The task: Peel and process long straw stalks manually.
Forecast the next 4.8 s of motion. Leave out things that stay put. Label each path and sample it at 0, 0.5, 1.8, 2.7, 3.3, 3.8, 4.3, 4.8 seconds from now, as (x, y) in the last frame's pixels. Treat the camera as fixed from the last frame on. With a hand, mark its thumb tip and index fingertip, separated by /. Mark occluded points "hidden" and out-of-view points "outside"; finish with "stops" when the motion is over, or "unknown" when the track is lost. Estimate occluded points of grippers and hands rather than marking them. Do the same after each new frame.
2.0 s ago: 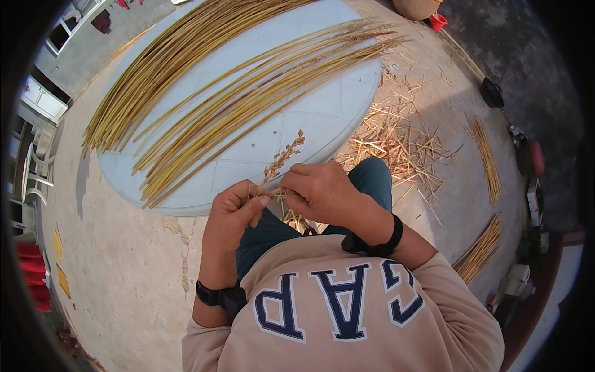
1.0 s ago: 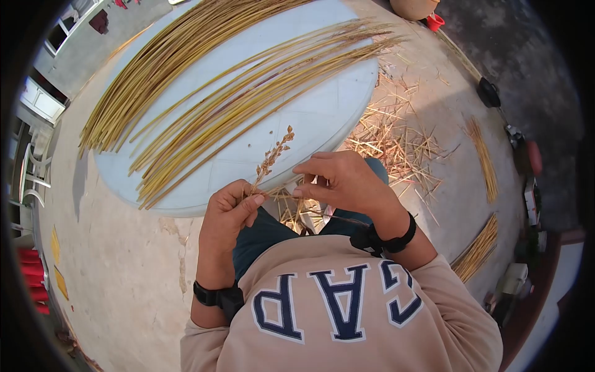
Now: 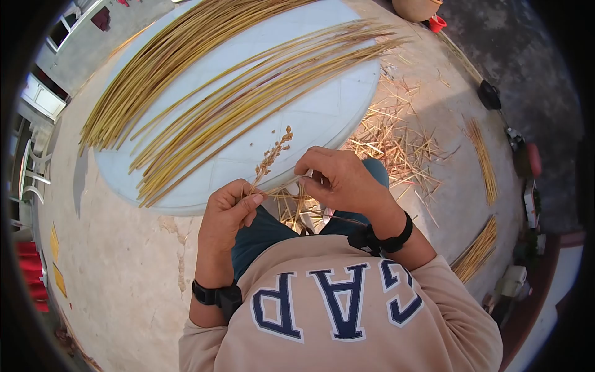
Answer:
long straw stalk with seed head: (257, 181) (258, 182) (256, 177) (270, 184) (272, 181) (279, 179) (264, 185) (284, 183)
left hand: (260, 195)/(260, 198) (264, 198)/(266, 200) (253, 187)/(267, 183) (266, 195)/(274, 203) (267, 189)/(272, 192) (275, 187)/(277, 192) (261, 194)/(267, 193) (274, 195)/(281, 186)
right hand: (310, 177)/(311, 171) (309, 167)/(314, 165) (305, 172)/(303, 160) (299, 167)/(289, 160) (282, 185)/(281, 187) (290, 178)/(296, 173) (333, 148)/(334, 144) (290, 181)/(290, 181)

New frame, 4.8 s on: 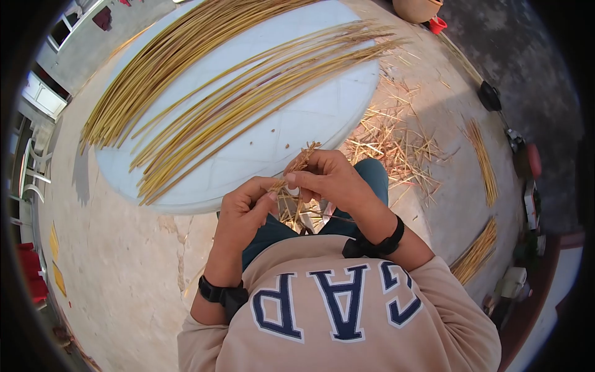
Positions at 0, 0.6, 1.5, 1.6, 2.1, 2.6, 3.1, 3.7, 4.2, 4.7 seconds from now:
long straw stalk with seed head: (283, 181) (273, 183) (280, 186) (274, 187) (271, 186) (274, 186) (265, 182) (276, 187) (282, 184) (281, 183)
left hand: (273, 193)/(280, 184) (272, 191)/(273, 193) (276, 195)/(276, 197) (270, 196)/(271, 200) (267, 194)/(267, 199) (271, 193)/(271, 196) (262, 190)/(265, 196) (273, 194)/(272, 199) (280, 189)/(278, 197) (279, 191)/(277, 197)
right hand: (289, 178)/(289, 179) (285, 192)/(281, 185) (292, 183)/(297, 177) (307, 166)/(311, 161) (286, 193)/(283, 185) (290, 189)/(297, 185) (305, 178)/(303, 174) (293, 188)/(292, 177) (300, 177)/(303, 173) (298, 176)/(306, 174)

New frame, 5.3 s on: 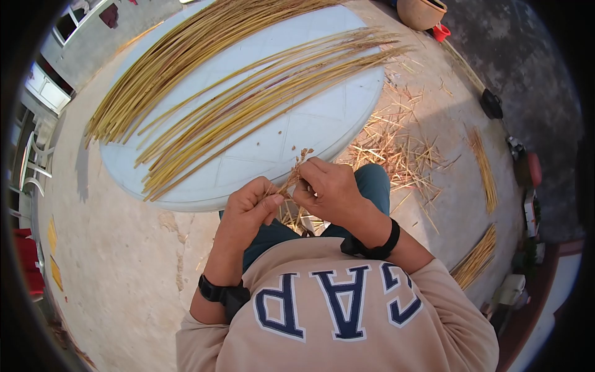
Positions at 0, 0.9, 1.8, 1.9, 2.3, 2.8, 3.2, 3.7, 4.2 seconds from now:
long straw stalk with seed head: (286, 184) (40, 154) outside outside outside (420, 94) (395, 92) (389, 96) (440, 96)
right hand: (302, 184)/(307, 180) (361, 117)/(363, 105) (324, 58)/(311, 43) (331, 40)/(325, 12) (287, 176)/(274, 103) (394, 93)/(379, 97) (384, 96)/(369, 107) (373, 105)/(358, 120) (425, 94)/(410, 104)

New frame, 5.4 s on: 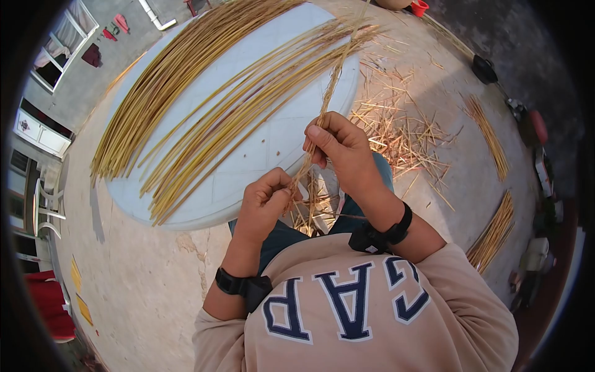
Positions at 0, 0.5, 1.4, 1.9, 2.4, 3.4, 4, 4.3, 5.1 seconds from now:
long straw stalk with seed head: (324, 107) (317, 107) (344, 93) (359, 89) (345, 100) (367, 91) (359, 96) (371, 85) (213, 180)
left hand: (286, 190)/(293, 190) (295, 190)/(301, 189) (297, 187)/(309, 182) (296, 199)/(304, 199) (306, 193)/(313, 194) (305, 190)/(317, 187) (303, 198)/(310, 209) (305, 204)/(314, 211) (181, 173)/(193, 167)
right hand: (313, 127)/(309, 137) (308, 132)/(307, 143) (328, 112)/(332, 126) (343, 103)/(345, 119) (324, 119)/(333, 134) (351, 104)/(351, 115) (340, 114)/(342, 126) (366, 93)/(368, 106) (331, 149)/(322, 150)

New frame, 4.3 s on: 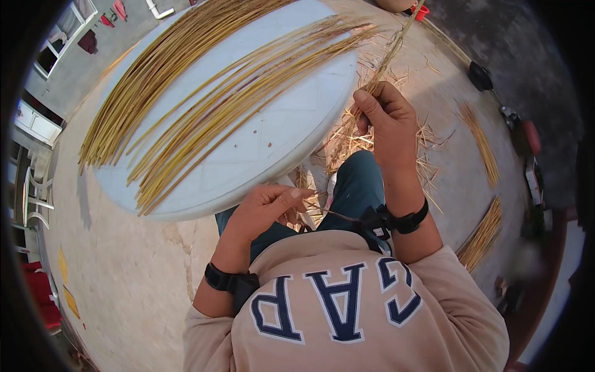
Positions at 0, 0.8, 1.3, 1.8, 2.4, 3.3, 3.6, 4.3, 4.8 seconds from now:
long straw stalk with seed head: (375, 80) (205, 168) (216, 155) (234, 149) (231, 149) (222, 154) (220, 155) (226, 147) (227, 151)
left hand: (299, 198)/(307, 205) (172, 159)/(185, 154) (181, 149)/(198, 146) (203, 150)/(226, 151) (203, 150)/(223, 157) (195, 154)/(213, 162) (193, 154)/(211, 163) (191, 148)/(208, 161) (204, 150)/(221, 161)
right hand: (369, 88)/(369, 101) (329, 142)/(318, 143) (319, 164)/(315, 163) (333, 131)/(338, 127) (337, 121)/(341, 117) (329, 147)/(323, 139) (337, 133)/(341, 130) (332, 137)/(330, 133) (333, 130)/(338, 125)

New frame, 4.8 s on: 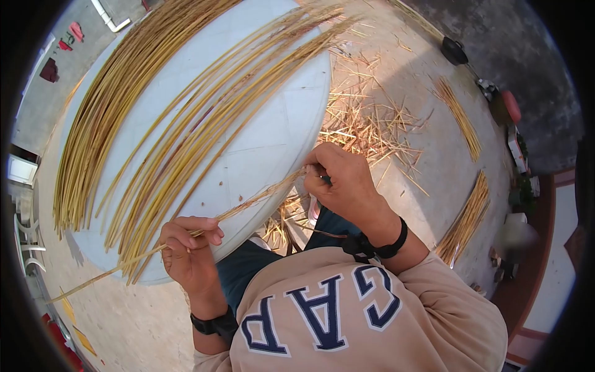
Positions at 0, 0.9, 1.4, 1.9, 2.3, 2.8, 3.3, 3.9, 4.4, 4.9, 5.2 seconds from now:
long straw stalk with seed head: (191, 236) (195, 228) (194, 228) (194, 232) (192, 234) (186, 238) (202, 226) (199, 223) (197, 229) (187, 229) (188, 228)
left hand: (165, 243)/(188, 245) (151, 241)/(174, 247) (154, 240)/(179, 242) (165, 240)/(188, 241) (171, 240)/(194, 240) (153, 244)/(178, 244) (150, 230)/(171, 227) (172, 226)/(174, 214) (176, 231)/(184, 225) (157, 234)/(169, 233) (153, 235)/(166, 233)
right hand: (309, 172)/(314, 166) (329, 184)/(319, 170) (323, 178)/(319, 173) (324, 159)/(324, 154) (327, 160)/(326, 156) (369, 137)/(365, 133) (343, 193)/(327, 182) (335, 193)/(325, 188) (336, 186)/(331, 181) (362, 150)/(360, 149) (336, 196)/(324, 187)

